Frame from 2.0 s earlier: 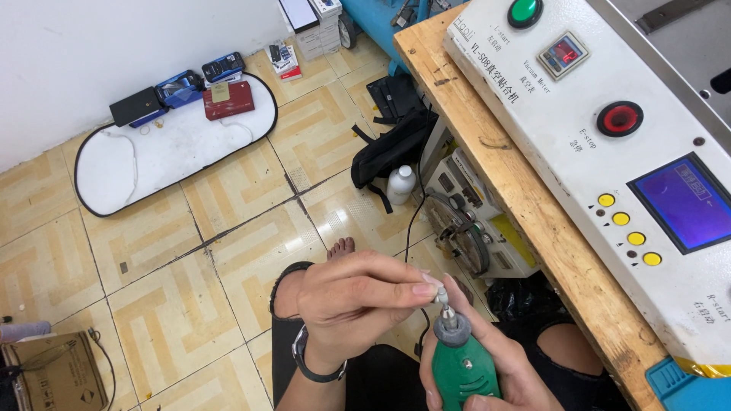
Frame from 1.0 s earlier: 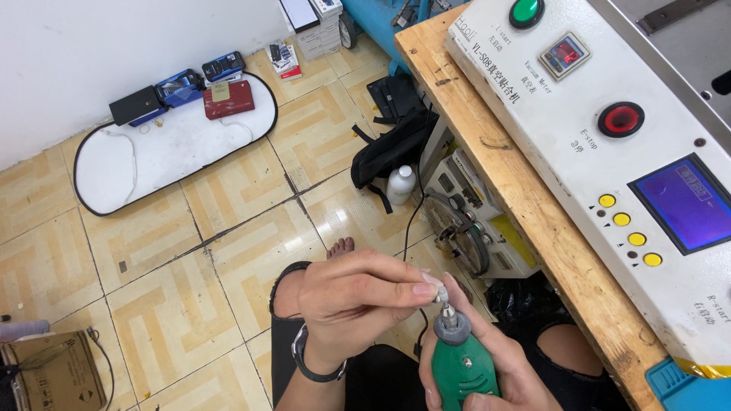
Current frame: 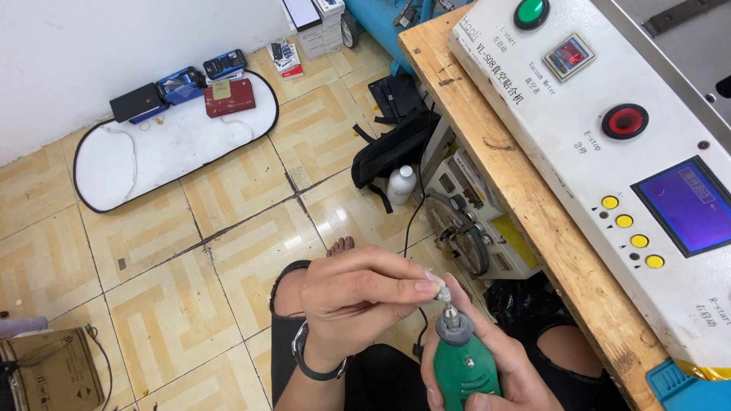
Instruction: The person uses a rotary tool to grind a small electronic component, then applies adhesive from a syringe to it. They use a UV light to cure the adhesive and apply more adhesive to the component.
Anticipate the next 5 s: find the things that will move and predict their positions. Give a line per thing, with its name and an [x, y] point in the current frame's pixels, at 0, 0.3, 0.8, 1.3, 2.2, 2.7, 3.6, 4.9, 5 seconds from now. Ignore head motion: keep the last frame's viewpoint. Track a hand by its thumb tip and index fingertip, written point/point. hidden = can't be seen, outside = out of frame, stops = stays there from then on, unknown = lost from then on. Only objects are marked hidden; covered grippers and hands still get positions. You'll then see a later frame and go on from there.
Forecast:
left hand: [429, 297]/[428, 291] [431, 297]/[426, 291] [427, 296]/[424, 288] [429, 294]/[427, 286] [428, 298]/[423, 282] [433, 291]/[429, 278] [428, 290]/[422, 279] stops
right hand: [477, 397]/[442, 273] [475, 399]/[443, 274] [472, 399]/[444, 275] [470, 396]/[448, 272] [477, 401]/[448, 277] [474, 397]/[453, 277] [465, 392]/[447, 269] stops

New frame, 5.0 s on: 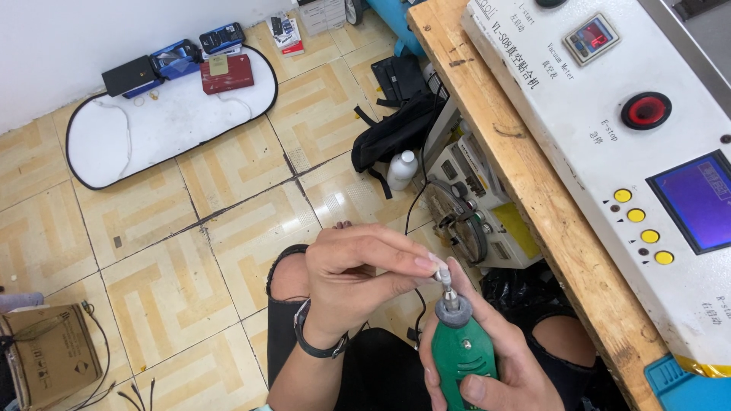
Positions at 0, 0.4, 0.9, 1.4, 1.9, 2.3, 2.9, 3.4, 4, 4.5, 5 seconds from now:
green rotary tool: [465, 360] [465, 359] [466, 361] [466, 361] [466, 333] [452, 319] [500, 327] hidden hidden hidden hidden
small round electronic component: [439, 269] [439, 270] [440, 271] [440, 273] [424, 322] [325, 321] outside outside outside outside outside
left hand: [430, 281]/[424, 270] [429, 282]/[426, 269] [429, 282]/[428, 272] [430, 281]/[426, 273] [411, 331]/[407, 322] [333, 324]/[321, 315] outside outside outside outside outside
right hand: [466, 384]/[450, 260] [467, 386]/[451, 261] [470, 387]/[450, 263] [470, 388]/[449, 260] [471, 357]/[440, 279] [449, 321]/[454, 278] [491, 337]/[538, 289] [513, 207]/[508, 218] outside outside outside

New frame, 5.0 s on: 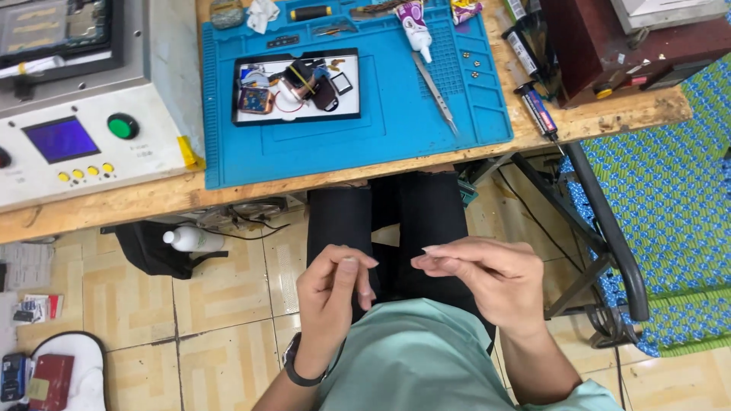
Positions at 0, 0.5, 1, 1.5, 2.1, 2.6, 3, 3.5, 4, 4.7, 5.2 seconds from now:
small round electronic component: [359, 240] [413, 179] [379, 148] [366, 136] [382, 147] [376, 147] [369, 146] stops
black RELIFE adhesive syringe with blue and white label: [537, 111] [537, 111] [537, 111] [537, 111] [537, 111] [536, 112] [584, 164] [532, 163] [502, 143] [514, 164] [505, 157]
left hand: [351, 257]/[372, 266] [412, 189]/[414, 165] [379, 156]/[376, 142] [367, 142]/[362, 135] [384, 155]/[377, 142] [387, 156]/[374, 141] [382, 158]/[371, 136] [383, 155]/[364, 129] stops
right hand: [438, 261]/[430, 250] [424, 182]/[422, 126] [411, 126]/[410, 126] [451, 87]/[463, 49] [594, 86]/[611, 53] [533, 119]/[542, 89] [550, 153]/[580, 117] [476, 165]/[572, 115] [460, 134]/[481, 91] [470, 168]/[524, 106] [460, 166]/[497, 104]

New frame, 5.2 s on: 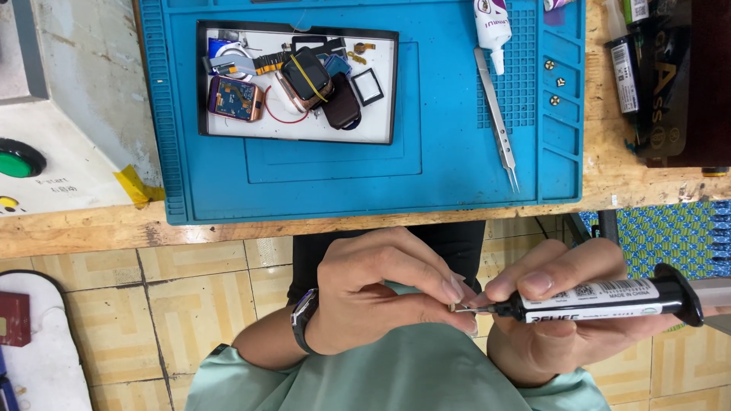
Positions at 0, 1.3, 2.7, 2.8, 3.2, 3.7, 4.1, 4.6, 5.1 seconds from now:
small round electronic component: [452, 307] [459, 313] [469, 311] [468, 309] [469, 310] [442, 270] [448, 291] [443, 294] [443, 275]
black RELIFE adhesive syringe with blue and white label: [608, 300] [614, 302] [628, 306] [625, 305] [628, 311] [664, 192] [612, 172] [632, 183] [632, 183]
left hand: [466, 331]/[449, 293] [474, 333]/[459, 300] [487, 340]/[469, 295] [485, 336]/[467, 295] [488, 337]/[470, 296] [458, 294]/[445, 262] [463, 309]/[453, 281] [455, 318]/[446, 286] [456, 284]/[451, 257]
right hand: [554, 322]/[657, 293] [560, 314]/[683, 297] [579, 317]/[717, 312] [580, 322]/[719, 306] [570, 308]/[729, 323] [632, 223]/[716, 148] [611, 204]/[612, 150] [633, 218]/[619, 196] [468, 243]/[449, 245]

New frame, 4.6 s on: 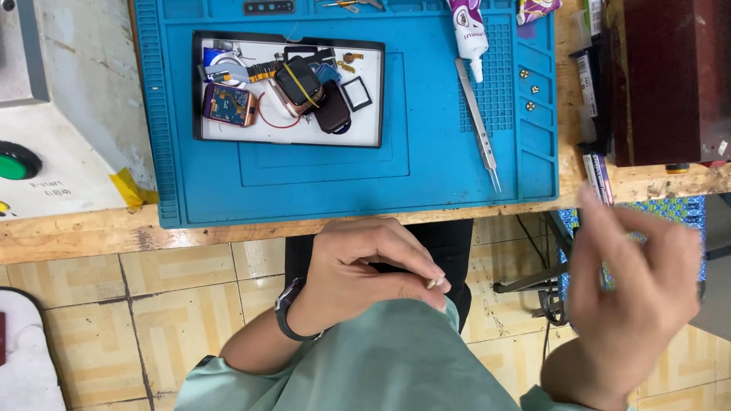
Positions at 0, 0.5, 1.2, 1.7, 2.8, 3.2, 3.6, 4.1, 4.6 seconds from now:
small round electronic component: [433, 282] [433, 265] [432, 244] hidden [427, 294] [430, 287] [424, 290] [425, 287] [425, 299]
left hand: [445, 304]/[435, 274] [445, 274]/[439, 249] [427, 258]/[429, 237] [420, 268]/[421, 253] [430, 303]/[426, 287] [425, 292]/[425, 276] [425, 291]/[426, 284] [423, 287]/[422, 281] [431, 311]/[415, 290]
right hand: [604, 212]/[589, 191] [455, 237]/[437, 239] [466, 246]/[436, 240] [452, 256]/[423, 253] [473, 269]/[435, 287] [467, 275]/[440, 282] [472, 263]/[433, 282] [447, 276]/[429, 280] [447, 297]/[430, 293]

